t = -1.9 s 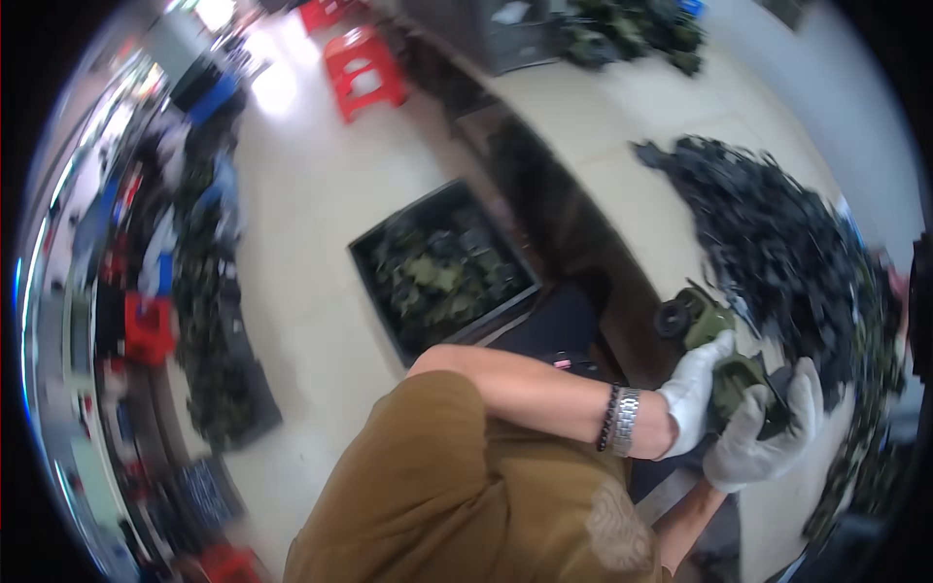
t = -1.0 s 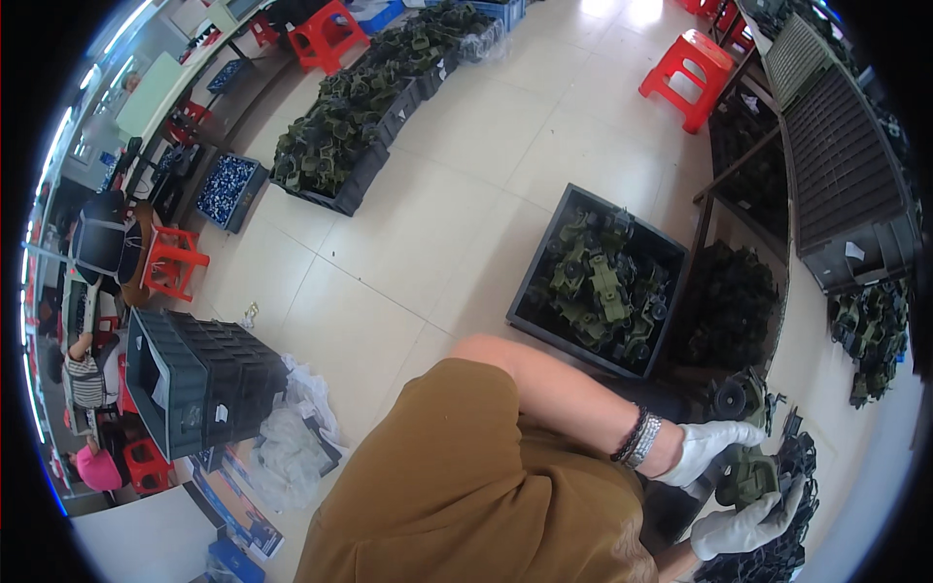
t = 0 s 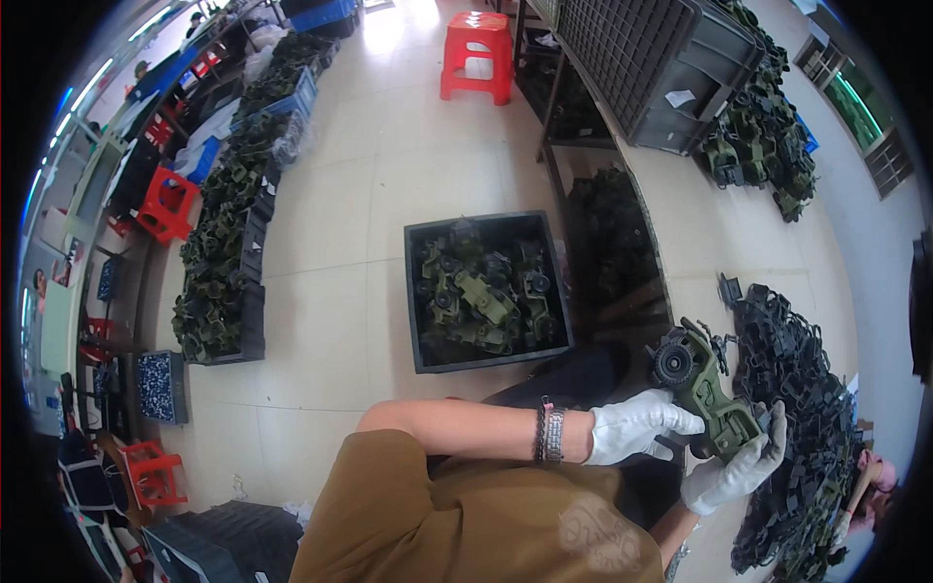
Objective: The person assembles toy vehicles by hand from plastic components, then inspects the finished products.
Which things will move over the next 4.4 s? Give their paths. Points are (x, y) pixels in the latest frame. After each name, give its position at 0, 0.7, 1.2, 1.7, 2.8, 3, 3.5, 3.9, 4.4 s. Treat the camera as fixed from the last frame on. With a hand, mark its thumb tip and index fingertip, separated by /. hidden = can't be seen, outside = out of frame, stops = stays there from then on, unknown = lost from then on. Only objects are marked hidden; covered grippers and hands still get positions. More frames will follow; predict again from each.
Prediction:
green toy quad bike: (707, 394) (708, 363) (641, 296) (680, 278) (717, 373) (715, 366) (769, 416) (739, 497) (772, 374)
black plastic cargo rack: (760, 423) (766, 397) (685, 349) (679, 324) (704, 439) (702, 433) (703, 430) (709, 427) (715, 423)
left hand: (702, 419)/(710, 416) (699, 389)/(710, 378) (635, 279)/(663, 289) (652, 252)/(677, 272) (720, 386)/(724, 382) (718, 381)/(723, 375) (729, 365)/(724, 379) (702, 461)/(714, 441) (750, 357)/(744, 377)
right hand: (763, 441)/(778, 414) (766, 414)/(787, 390) (623, 366)/(716, 324) (681, 407)/(750, 393) (697, 451)/(722, 416) (691, 446)/(721, 412) (685, 441)/(739, 423) (708, 525)/(726, 510) (703, 504)/(757, 471)

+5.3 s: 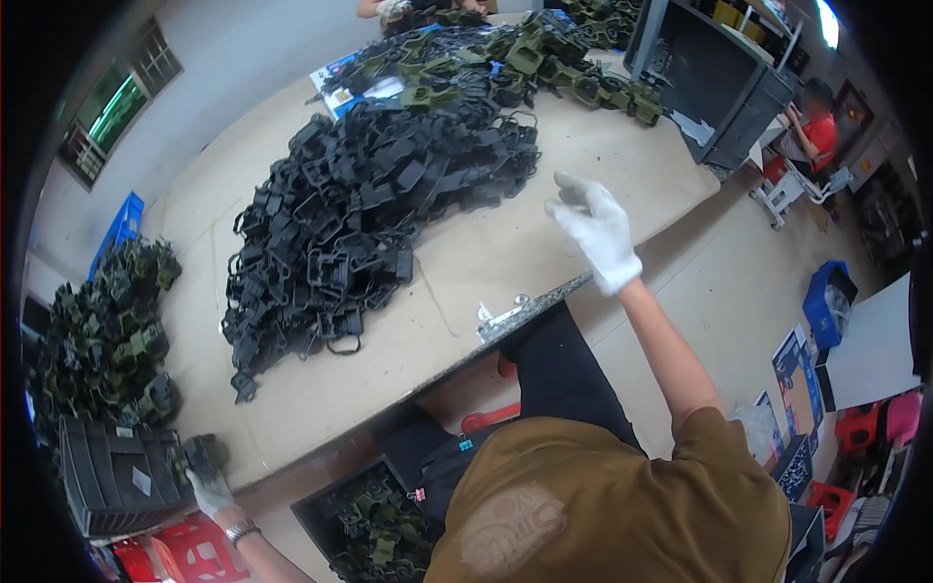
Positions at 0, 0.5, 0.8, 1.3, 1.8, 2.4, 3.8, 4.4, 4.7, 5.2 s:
green toy quad bike: (445, 99) (445, 99) (445, 99) (444, 109) (514, 113) (564, 161) (572, 171) (581, 141) (533, 245) (485, 361)
green toy quad bike: hidden (485, 79) (441, 66) (431, 77) (486, 67) (513, 110) (533, 126) stops
left hand: (184, 470)/(193, 460) (216, 474)/(216, 485) (229, 458)/(221, 478) (234, 464)/(225, 485) (235, 455)/(226, 476) (228, 442)/(221, 464) (381, 384)/(354, 373) (448, 341)/(432, 321) (427, 265)/(488, 254) (471, 351)/(517, 329)
right hand: (551, 211)/(557, 182) (525, 94)/(529, 77) (447, 77)/(450, 61) (405, 105)/(410, 88) (474, 97)/(477, 90) (532, 149)/(521, 138) (608, 145)/(615, 127) (614, 123)/(610, 102) (573, 209)/(567, 194) (639, 156)/(637, 139)

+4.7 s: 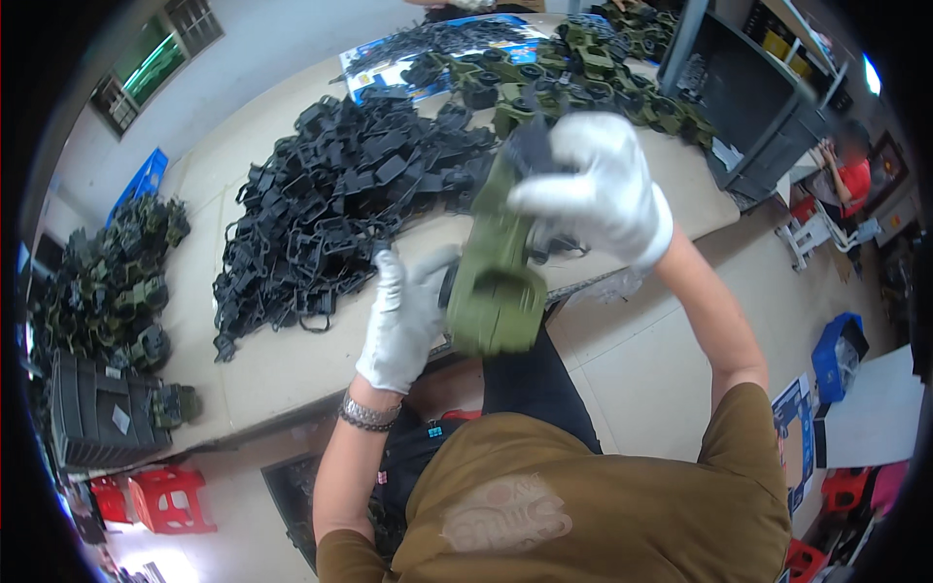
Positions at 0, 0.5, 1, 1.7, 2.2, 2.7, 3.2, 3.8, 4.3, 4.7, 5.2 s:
green toy quad bike: (173, 405) (173, 405) (173, 405) (173, 405) (173, 405) (173, 405) (173, 405) (165, 405) (179, 426) (217, 472) (250, 476)
green toy quad bike: (503, 248) (446, 361) (401, 342) (385, 335) (449, 303) (435, 321) (280, 287) (232, 261) (200, 243) stops
black plastic cargo rack: hidden (624, 177) (652, 216) (456, 354) (440, 349) (425, 344) (270, 280) hidden hidden hidden hidden
left hand: (382, 255)/(460, 252) (420, 349)/(479, 334) (368, 326)/(400, 296) (410, 342)/(393, 324) (451, 348)/(414, 311) (376, 340)/(407, 326) (196, 310)/(235, 282) (197, 380)/(168, 380) (206, 418)/(190, 432) (246, 481)/(236, 489) (274, 491)/(257, 496)
right hand: (543, 213)/(533, 196) (641, 166)/(643, 149) (645, 207)/(657, 180) (446, 410)/(422, 306) (468, 415)/(440, 312) (405, 393)/(391, 314) (413, 426)/(397, 295) (573, 270)/(576, 237) (564, 279)/(562, 254) (489, 306)/(490, 299) (512, 298)/(512, 294)

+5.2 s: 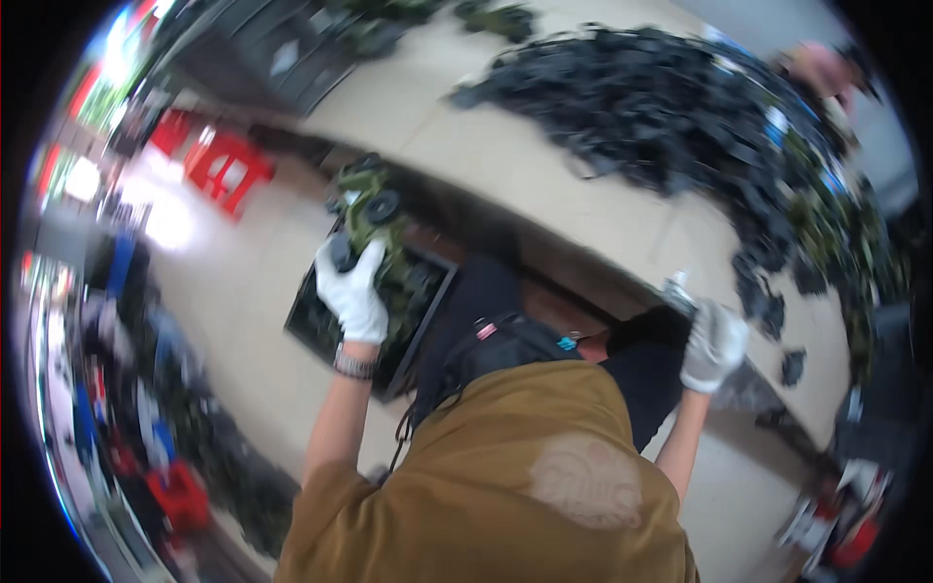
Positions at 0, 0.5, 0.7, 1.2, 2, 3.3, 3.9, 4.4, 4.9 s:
green toy quad bike: (364, 211) (324, 315) (325, 311) (322, 301) (201, 105) hidden hidden hidden hidden
green toy quad bike: (814, 242) (814, 242) (814, 242) (814, 242) (814, 242) (814, 242) (816, 249) (846, 306) (757, 264)
left hand: (373, 243)/(347, 232) (340, 317)/(325, 325) (357, 313)/(338, 320) (354, 307)/(332, 313) (229, 122)/(189, 128) unknown
right hand: (707, 306)/(711, 304) (711, 300)/(714, 294) (714, 303)/(718, 296) (712, 300)/(715, 294) (705, 302)/(707, 300) (793, 363)/(818, 365) (793, 284)/(826, 249) (828, 321)/(827, 307) (746, 343)/(736, 278)

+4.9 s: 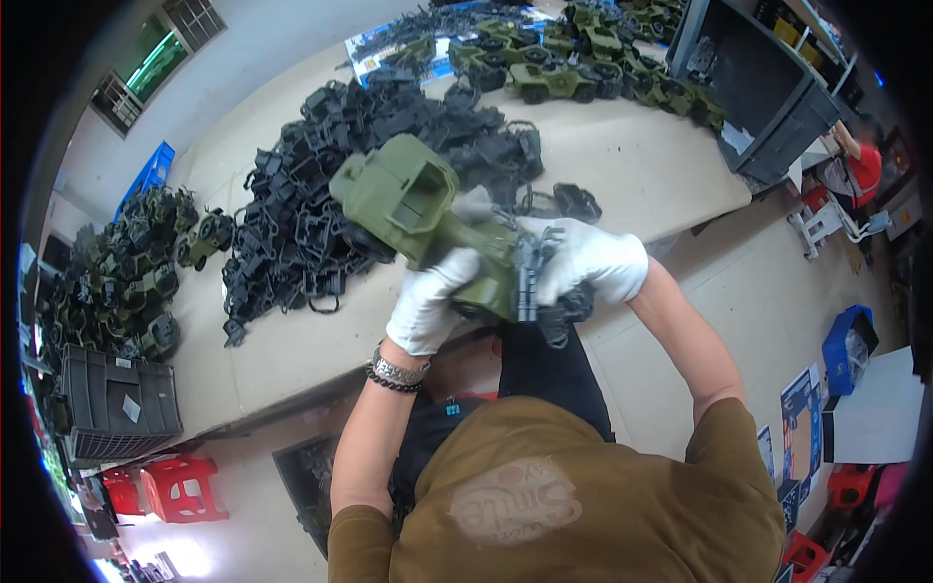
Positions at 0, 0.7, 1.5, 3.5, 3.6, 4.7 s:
green toy quad bike: (459, 240) (390, 332) (404, 321) (362, 328) (360, 328) (327, 435)
black plastic cargo rack: (633, 208) (633, 208) (514, 246) (441, 340) (439, 339) (335, 397)
left hand: (462, 248)/(474, 208) (376, 331)/(401, 308) (383, 313)/(426, 287) (379, 344)/(367, 316) (373, 343)/(364, 316) (315, 402)/(344, 373)
right hand: (533, 293)/(486, 247) (615, 158)/(638, 139) (486, 272)/(501, 206) (431, 375)/(403, 303) (430, 377)/(401, 306) (369, 467)/(321, 363)

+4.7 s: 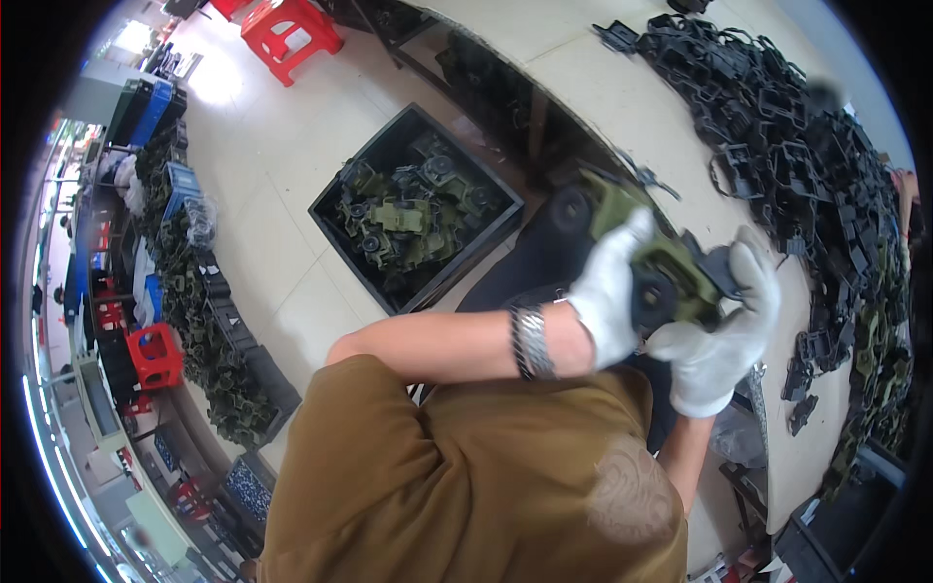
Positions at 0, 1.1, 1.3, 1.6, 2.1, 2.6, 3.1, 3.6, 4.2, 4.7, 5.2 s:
green toy quad bike: hidden (884, 293) (884, 293) (885, 279) (871, 321) hidden (716, 436) (758, 346) (764, 329) (788, 323) (789, 344)
green toy quad bike: (873, 360) (873, 360) (873, 360) (873, 360) (862, 386) (848, 450) stops
black plastic cargo rack: hidden (810, 402) (811, 417) (811, 417) (811, 417) (811, 417) (811, 417) (796, 431) (801, 434) (782, 418) (789, 430)
left hand: (630, 194)/(673, 226) (690, 219)/(714, 195) (737, 302)/(768, 263) (732, 316)/(758, 262) (733, 305)/(752, 262) (776, 282)/(775, 264) (725, 406)/(700, 406) (780, 331)/(777, 326) (774, 321)/(773, 313) (768, 332)/(772, 307) (767, 341)/(772, 299)
right hand: (644, 344)/(752, 249) (801, 397)/(821, 396) (862, 362)/(873, 364) (872, 272)/(883, 275) (865, 316)/(877, 311) unknown

